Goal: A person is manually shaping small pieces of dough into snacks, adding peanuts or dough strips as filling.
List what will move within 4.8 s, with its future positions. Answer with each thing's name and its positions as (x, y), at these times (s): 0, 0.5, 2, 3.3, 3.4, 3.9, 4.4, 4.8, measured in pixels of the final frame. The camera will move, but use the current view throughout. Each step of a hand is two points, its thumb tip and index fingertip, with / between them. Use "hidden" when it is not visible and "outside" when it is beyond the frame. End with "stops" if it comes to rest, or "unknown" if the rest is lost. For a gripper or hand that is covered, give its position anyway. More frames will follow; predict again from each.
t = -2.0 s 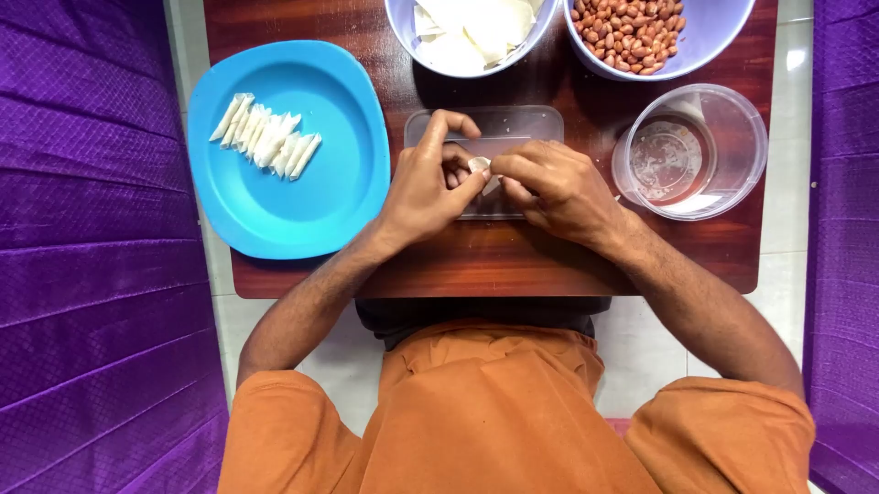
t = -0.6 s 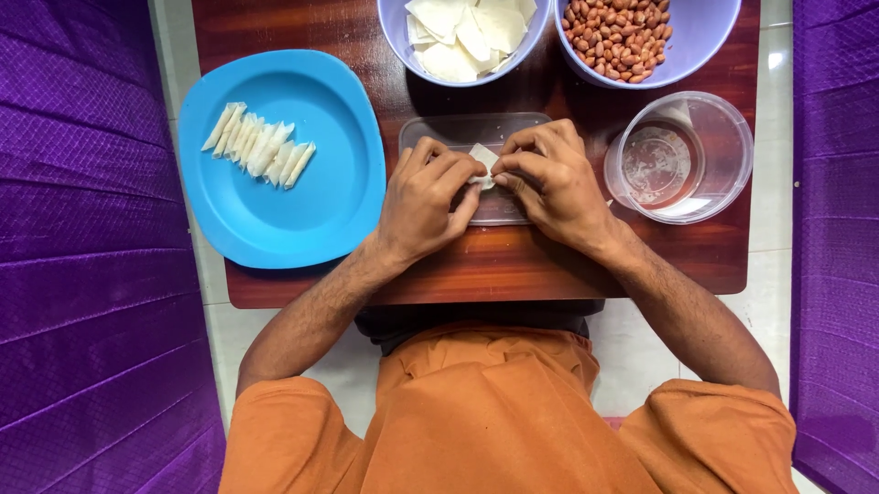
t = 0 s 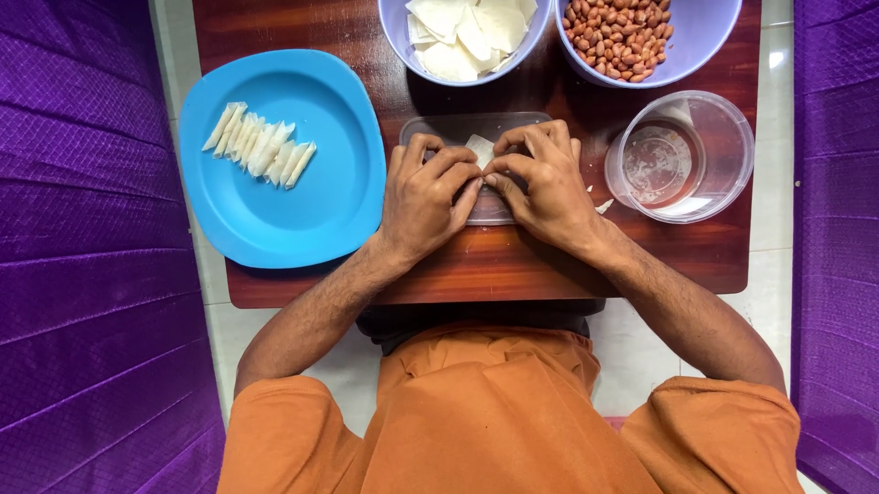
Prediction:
right hand: (488, 175)/(490, 175) (487, 169)/(493, 171) (488, 163)/(495, 169) (498, 160)/(494, 160) stops

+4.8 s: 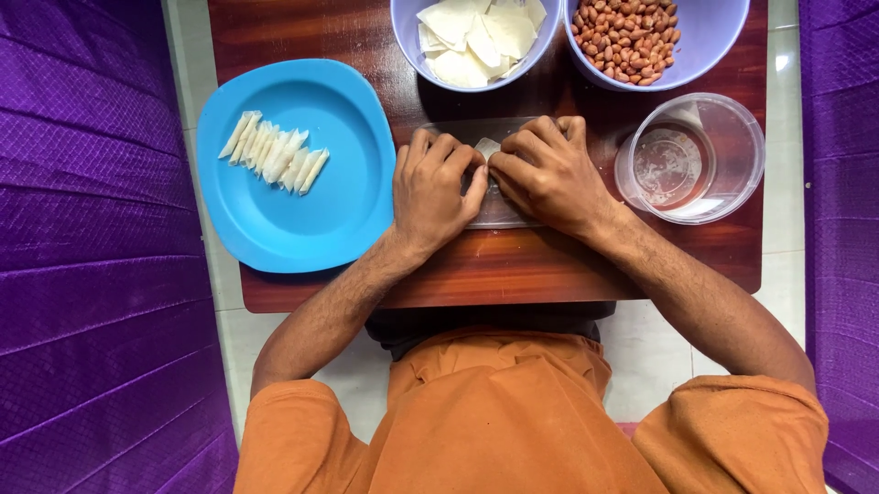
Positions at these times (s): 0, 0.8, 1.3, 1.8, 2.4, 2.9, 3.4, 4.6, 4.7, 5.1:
small white dough wrapper: (488, 150) (483, 151) (479, 149) (477, 152) hidden hidden hidden (484, 165) (482, 166) (479, 178)
left hand: (480, 167)/(476, 167) (476, 169)/(475, 162) (472, 161)/(471, 159) (472, 162)/(469, 162) (469, 159)/(468, 159) (466, 157)/(467, 152) (468, 154)/(465, 156) (478, 167)/(470, 138) (474, 168)/(462, 135) (479, 177)/(471, 149)
right hand: (499, 160)/(499, 164) (494, 159)/(496, 162) (485, 154)/(491, 155) (488, 155)/(483, 155) (485, 148)/(482, 151) (483, 145)/(484, 146) (481, 152)/(484, 149) (494, 169)/(486, 153) (491, 180)/(484, 158) (494, 179)/(489, 171)

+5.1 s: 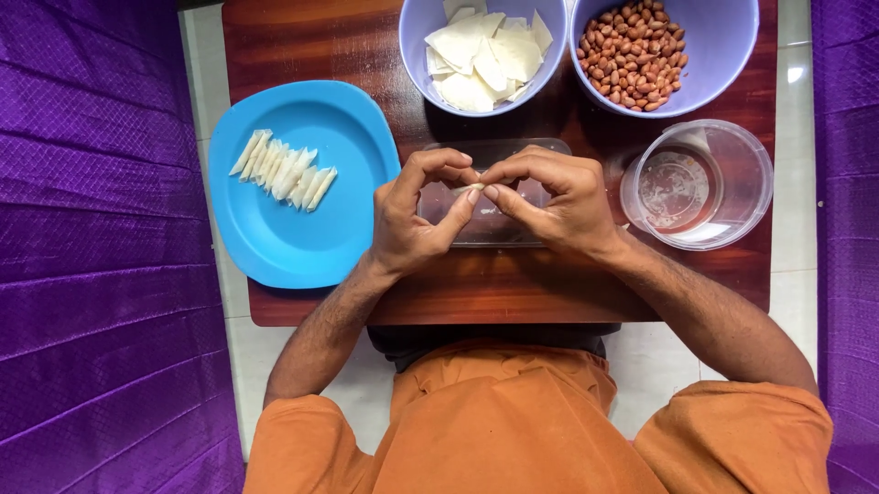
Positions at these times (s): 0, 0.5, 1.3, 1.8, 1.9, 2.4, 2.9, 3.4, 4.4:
small white dough wrapper: (475, 188) (471, 192) (471, 194) (471, 193) (471, 193) (473, 195) (470, 189) (437, 215) (314, 212)
left hand: (476, 187)/(467, 161) (472, 192)/(459, 172) (470, 192)/(457, 160) (471, 201)/(454, 157) (474, 202)/(455, 157) (477, 202)/(459, 158) (474, 194)/(455, 158) (447, 219)/(448, 199) (305, 226)/(299, 224)
right hand: (490, 189)/(485, 182) (488, 194)/(485, 189) (488, 196)/(479, 192) (491, 187)/(491, 195) (492, 186)/(489, 193) (489, 187)/(487, 192) (489, 186)/(490, 188) (455, 212)/(453, 209) (326, 205)/(327, 197)

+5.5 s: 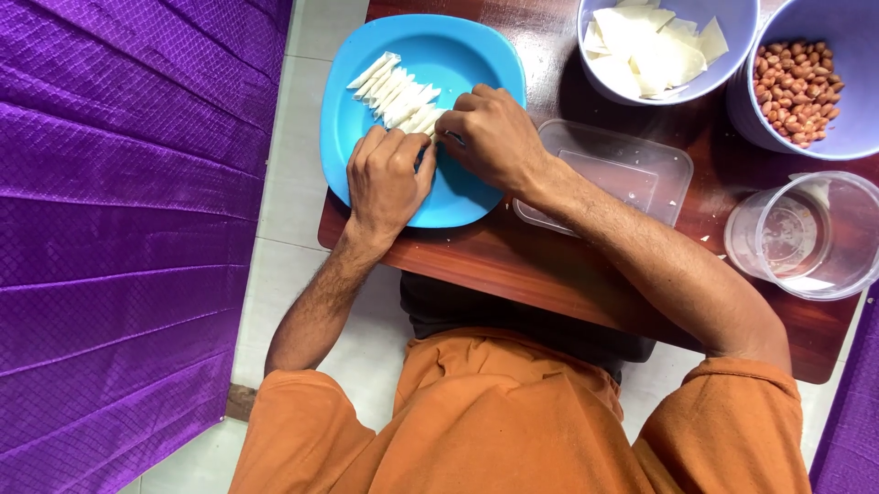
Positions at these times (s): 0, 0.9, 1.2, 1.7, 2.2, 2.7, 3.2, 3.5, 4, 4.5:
small white dough wrapper: (434, 139) (435, 143) (428, 134) (436, 137) (434, 139) (447, 140) (443, 154) (433, 149) (431, 146) (425, 142)
left hand: (426, 145)/(421, 140) (429, 158)/(428, 147) (428, 149)/(419, 136) (430, 154)/(434, 138) (436, 150)/(433, 139) (448, 145)/(448, 140) (443, 164)/(432, 140) (433, 161)/(431, 154) (426, 157)/(423, 151) (419, 153)/(416, 149)
right hand: (446, 137)/(447, 133) (448, 142)/(456, 136) (449, 137)/(460, 128) (443, 138)/(451, 133) (446, 142)/(450, 137) (455, 145)/(448, 120) (465, 155)/(457, 156) (456, 150)/(450, 153) (439, 148)/(445, 140) (435, 133)/(449, 129)

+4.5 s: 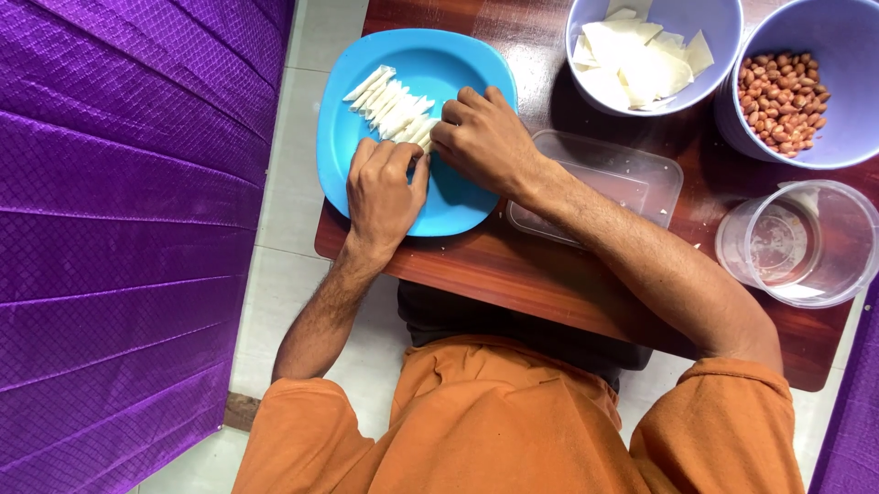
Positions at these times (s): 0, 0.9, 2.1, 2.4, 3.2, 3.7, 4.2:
small white dough wrapper: (426, 148) (426, 150) (454, 157) stops
bunch of white dough sheets: (637, 65) (637, 65) (637, 65) (640, 79) (712, 25) (733, 24) (760, 13)
left hand: (420, 159)/(417, 156) (419, 160)/(418, 153) (621, 76)/(642, 43) (631, 45)/outside (647, 29)/(658, 12) (677, 45)/(712, 1) (675, 29)/outside
right hand: (435, 141)/(448, 137) (439, 143)/(444, 138) (664, 71)/(692, 33) (642, 106)/(675, 59) (759, 38)/outside (754, 30)/outside outside

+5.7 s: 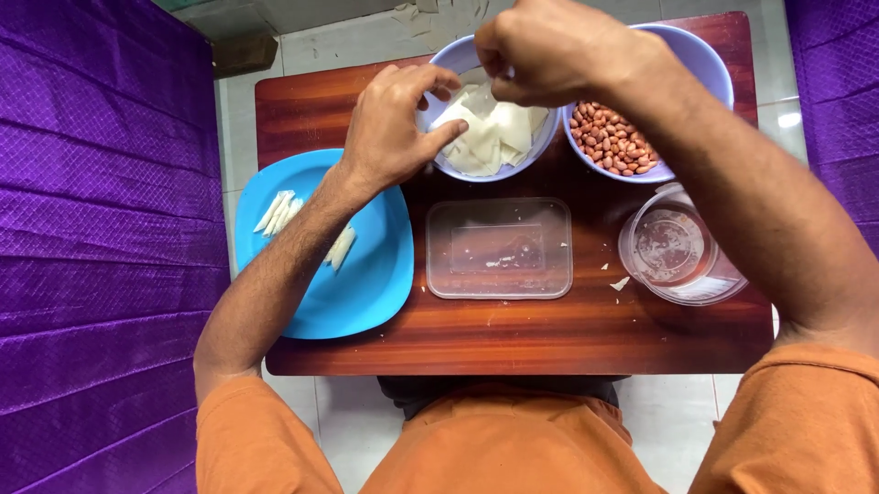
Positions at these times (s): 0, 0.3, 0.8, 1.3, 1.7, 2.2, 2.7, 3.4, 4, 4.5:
bunch of white dough sheets: (489, 126) (489, 126) (479, 139) (480, 77) (474, 85) (476, 85) (512, 59) (474, 57) (488, 134) (481, 124)
thin white dough sheet: hidden hidden hidden hidden hidden (449, 101) (450, 103) (444, 106) (440, 116) (434, 117)
left hand: (460, 124)/(455, 88) (459, 113)/(462, 101) (442, 113)/(443, 105) (457, 129)/(451, 107) (465, 131)/(456, 71) (461, 117)/(444, 116) (453, 101)/(441, 109) (450, 114)/(450, 84) (445, 117)/(439, 109) (444, 121)/(434, 108)
right hand: (508, 86)/(509, 79) (492, 101)/(493, 96) (477, 143)/(473, 103) (504, 97)/(500, 64) (490, 116)/(475, 89) (493, 78)/(490, 74) (515, 46)/(514, 35) (485, 65)/(489, 66) (476, 94)/(457, 95) (506, 88)/(504, 85)

